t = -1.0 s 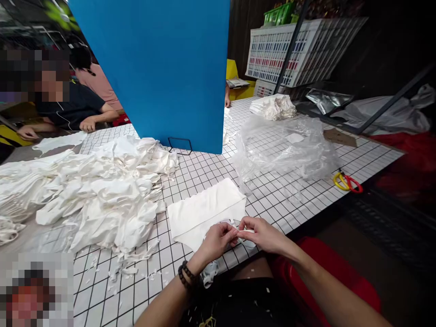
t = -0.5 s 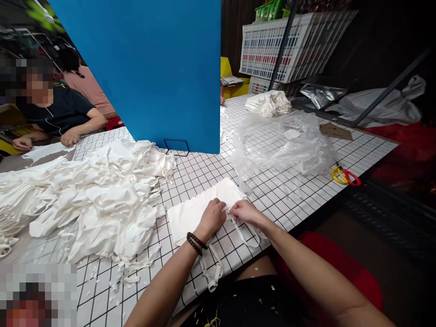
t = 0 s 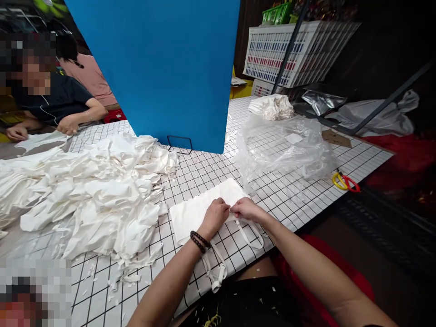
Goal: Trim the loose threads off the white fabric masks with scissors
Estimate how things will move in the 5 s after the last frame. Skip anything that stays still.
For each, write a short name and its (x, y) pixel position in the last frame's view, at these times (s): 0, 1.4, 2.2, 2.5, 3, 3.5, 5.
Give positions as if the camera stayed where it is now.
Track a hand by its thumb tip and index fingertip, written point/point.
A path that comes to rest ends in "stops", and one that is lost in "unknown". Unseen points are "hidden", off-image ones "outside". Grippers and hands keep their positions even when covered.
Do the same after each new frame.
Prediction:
white fabric mask with straps: (207, 213) (208, 213) (209, 212) (209, 212) (211, 220) (214, 220) (215, 218)
left hand: (227, 209)/(231, 210) (228, 209)/(232, 211) (229, 210)/(231, 212) (229, 210)/(232, 212) (193, 256)/(203, 245) (196, 274)/(209, 250) (212, 278)/(207, 248)
right hand: (229, 208)/(231, 211) (230, 206)/(231, 210) (232, 204)/(233, 207) (233, 209)/(234, 212) (237, 302)/(236, 305) unknown

